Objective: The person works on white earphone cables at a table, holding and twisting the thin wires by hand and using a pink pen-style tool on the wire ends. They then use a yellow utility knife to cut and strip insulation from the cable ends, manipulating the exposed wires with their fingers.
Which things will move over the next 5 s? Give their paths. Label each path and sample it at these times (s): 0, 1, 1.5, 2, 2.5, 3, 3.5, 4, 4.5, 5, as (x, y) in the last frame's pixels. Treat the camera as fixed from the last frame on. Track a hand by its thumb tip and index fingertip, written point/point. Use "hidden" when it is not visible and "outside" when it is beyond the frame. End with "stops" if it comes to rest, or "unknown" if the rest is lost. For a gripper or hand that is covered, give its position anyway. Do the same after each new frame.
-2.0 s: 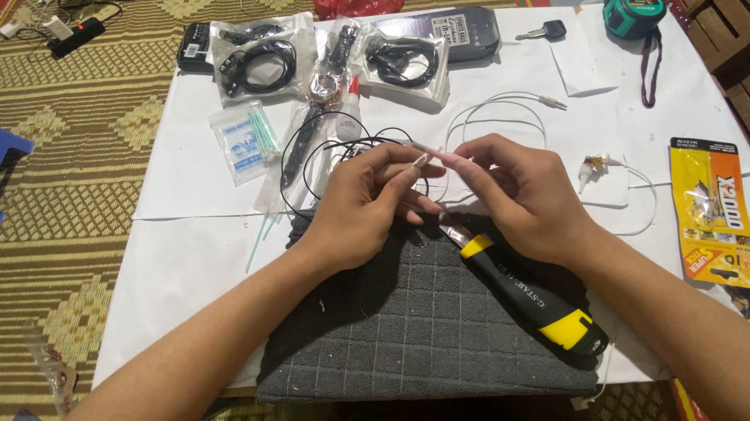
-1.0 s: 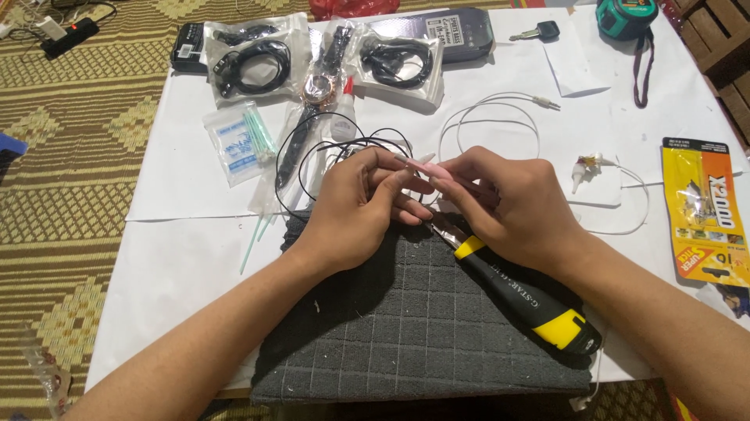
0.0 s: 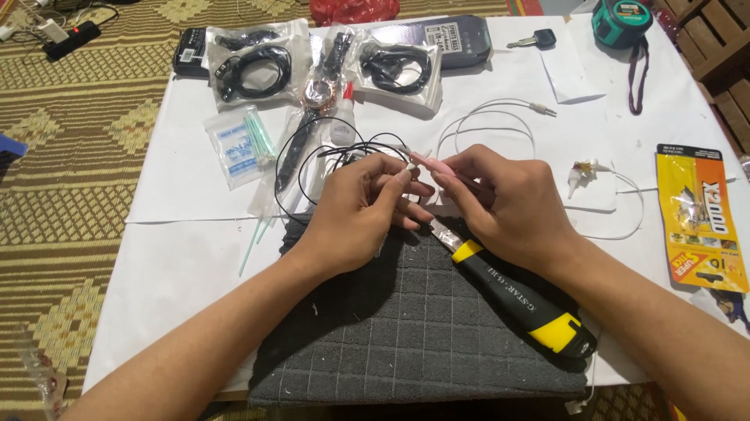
pink pen-style tool: (441, 167) (449, 170) (445, 169) (467, 169) (458, 186) (474, 159) (466, 170) (466, 184) (453, 194) (448, 191)
left hand: (408, 180)/(416, 181) (405, 180)/(411, 176) (408, 181)/(414, 179) (411, 177)/(401, 176) (417, 177)/(418, 180) (418, 193)/(435, 170) (433, 228)/(448, 191) (425, 211)/(436, 187) (426, 210)/(435, 187) (429, 217)/(441, 183)
right hand: (440, 180)/(442, 175) (442, 175)/(446, 175) (442, 177)/(441, 175) (445, 183)/(452, 158) (446, 204)/(431, 189) (460, 173)/(447, 161) (458, 186)/(436, 150) (450, 194)/(448, 183) (445, 206)/(447, 200) (441, 208)/(450, 204)

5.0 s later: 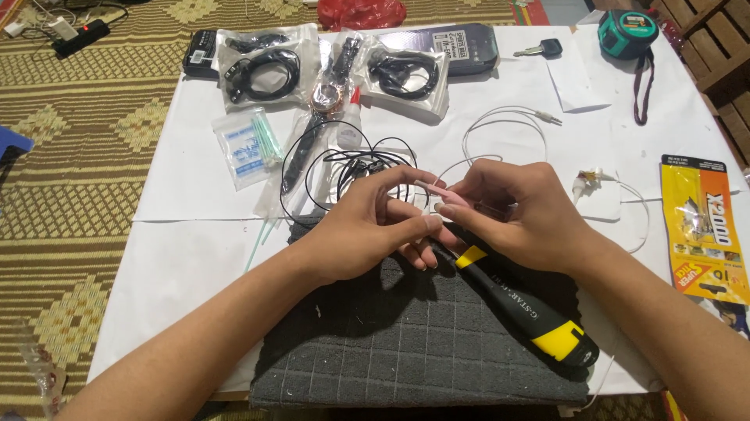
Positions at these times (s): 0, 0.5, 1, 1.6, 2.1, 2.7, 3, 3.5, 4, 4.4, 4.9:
pink pen-style tool: (452, 198) (459, 180) (464, 184) (455, 202) (469, 170) (455, 189) (461, 179) (487, 159) (509, 138) (515, 141) (452, 192)
white earphone cable with jack plug: (465, 137) (467, 137) (483, 137) (479, 153) (482, 150) (482, 159) (476, 160) (464, 181) (466, 184) (488, 183) (466, 178)
left hand: (434, 223)/(446, 189) (434, 228)/(450, 169) (436, 235)/(456, 164) (436, 221)/(448, 203) (441, 247)/(464, 183) (440, 214)/(456, 195) (436, 222)/(457, 178) (434, 243)/(466, 189) (427, 250)/(462, 221) (426, 257)/(458, 223) (429, 204)/(435, 221)
right hand: (446, 214)/(455, 211) (454, 197)/(470, 191) (454, 204)/(440, 146) (452, 225)/(428, 174) (475, 190)/(446, 154) (455, 212)/(434, 186) (462, 203)/(444, 187) (482, 176)/(472, 161) (511, 157)/(492, 146) (517, 147)/(503, 166) (459, 200)/(441, 202)

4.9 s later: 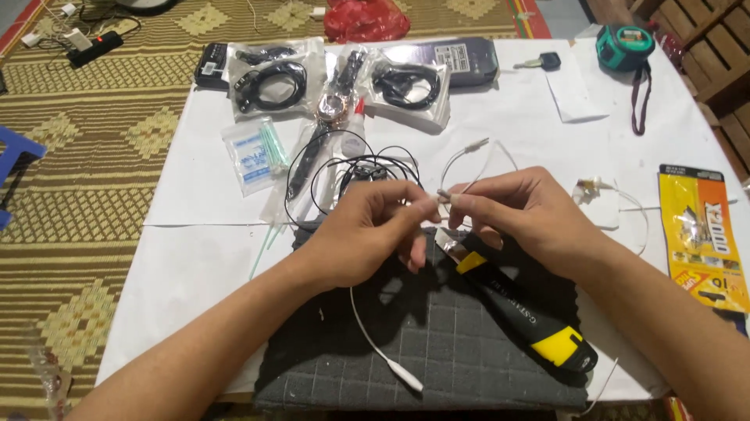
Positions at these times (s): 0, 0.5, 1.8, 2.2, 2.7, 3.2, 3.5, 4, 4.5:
pink pen-style tool: (455, 199) (454, 195) (511, 147) (487, 163) (535, 128) (589, 98) (484, 168) (440, 209) (459, 187)
white earphone cable with jack plug: (469, 185) (449, 177) (453, 186) (474, 216) (472, 195) (474, 277) (445, 317) (449, 355) (449, 362)
left hand: (432, 210)/(437, 227) (435, 219)/(447, 219) (453, 239)/(453, 236) (444, 224)/(449, 238) (446, 236)/(448, 242) (412, 303)/(393, 306) (423, 204)/(423, 217) (446, 245)/(457, 195) (449, 250)/(456, 178)
right hand: (461, 207)/(444, 208) (461, 201)/(440, 195) (518, 150)/(481, 152) (493, 163)/(473, 180) (536, 134)/(514, 143) (590, 103)/(563, 114) (485, 176)/(468, 186) (444, 225)/(431, 227) (471, 182)/(436, 210)

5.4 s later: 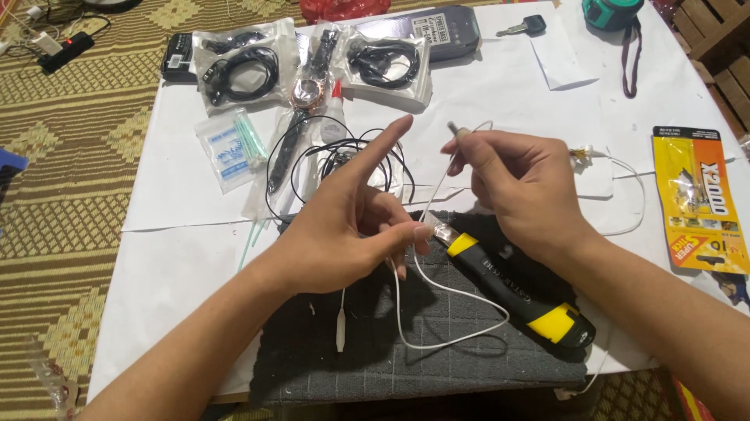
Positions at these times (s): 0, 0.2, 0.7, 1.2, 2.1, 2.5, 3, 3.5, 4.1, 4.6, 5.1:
pink pen-style tool: (459, 137) (485, 115) (477, 125) (420, 197) (432, 188) (453, 187) (450, 193) (446, 174) (453, 200) stops
white earphone cable with jack plug: (442, 345) (447, 343) (450, 374) (420, 363) (413, 377) (413, 382) (415, 381) (411, 385) stops
left hand: (425, 240)/(410, 111) (416, 250)/(404, 101) (407, 288)/(437, 164) (428, 232)/(443, 182) (406, 207)/(422, 202) (422, 211)/(429, 219) (412, 203)/(417, 218) (392, 198)/(395, 222) (395, 182)/(381, 232) stops
right hand: (465, 149)/(445, 157) (489, 124)/(469, 140) (481, 137)/(460, 154) (426, 212)/(412, 220) (431, 197)/(416, 175) (433, 193)/(416, 172) (430, 200)/(418, 186) (440, 189)/(418, 161) (431, 206)/(420, 198) stops

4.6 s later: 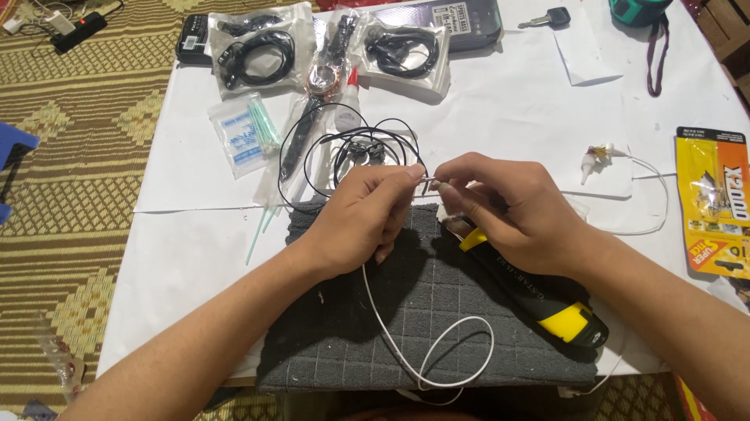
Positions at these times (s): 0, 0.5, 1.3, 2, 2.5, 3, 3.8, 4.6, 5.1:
pink pen-style tool: (464, 191) (465, 191) (467, 195) (467, 196) (467, 196) (465, 197) (478, 142) (450, 160) (467, 161)
left hand: (413, 172)/(393, 224) (414, 172)/(392, 224) (417, 179)/(396, 223) (417, 175)/(400, 220) (418, 176)/(413, 220) (416, 178)/(407, 220) (422, 178)/(423, 209) (412, 175)/(426, 191) (414, 177)/(428, 196)
right hand: (445, 203)/(433, 188) (447, 202)/(435, 186) (445, 210)/(432, 190) (444, 208)/(430, 193) (445, 210)/(429, 194) (444, 211)/(427, 195) (468, 162)/(464, 138) (451, 177)/(438, 151) (456, 171)/(469, 161)

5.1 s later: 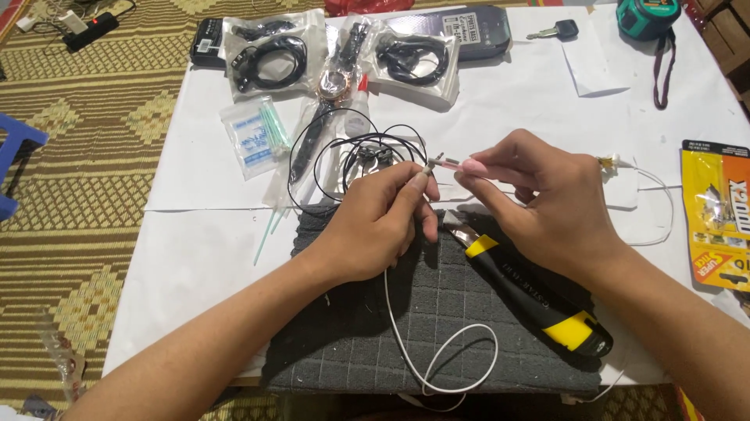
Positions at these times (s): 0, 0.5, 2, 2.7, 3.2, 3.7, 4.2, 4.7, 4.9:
pink pen-style tool: (473, 168) (467, 175) (455, 173) (452, 175) (452, 184) (449, 186) (448, 190) (462, 177) (454, 174)
left hand: (422, 183)/(434, 202) (418, 182)/(434, 197) (424, 183)/(438, 202) (416, 177)/(436, 199) (415, 179)/(436, 201) (414, 186)/(436, 198) (418, 188)/(441, 184) (421, 165)/(444, 185) (419, 161)/(443, 180)
right hand: (463, 179)/(476, 169) (463, 191)/(472, 183) (453, 191)/(454, 178) (458, 187)/(462, 171) (458, 197)/(456, 179) (452, 195)/(458, 179) (446, 198)/(451, 185) (449, 187)/(442, 165) (452, 187)/(437, 152)

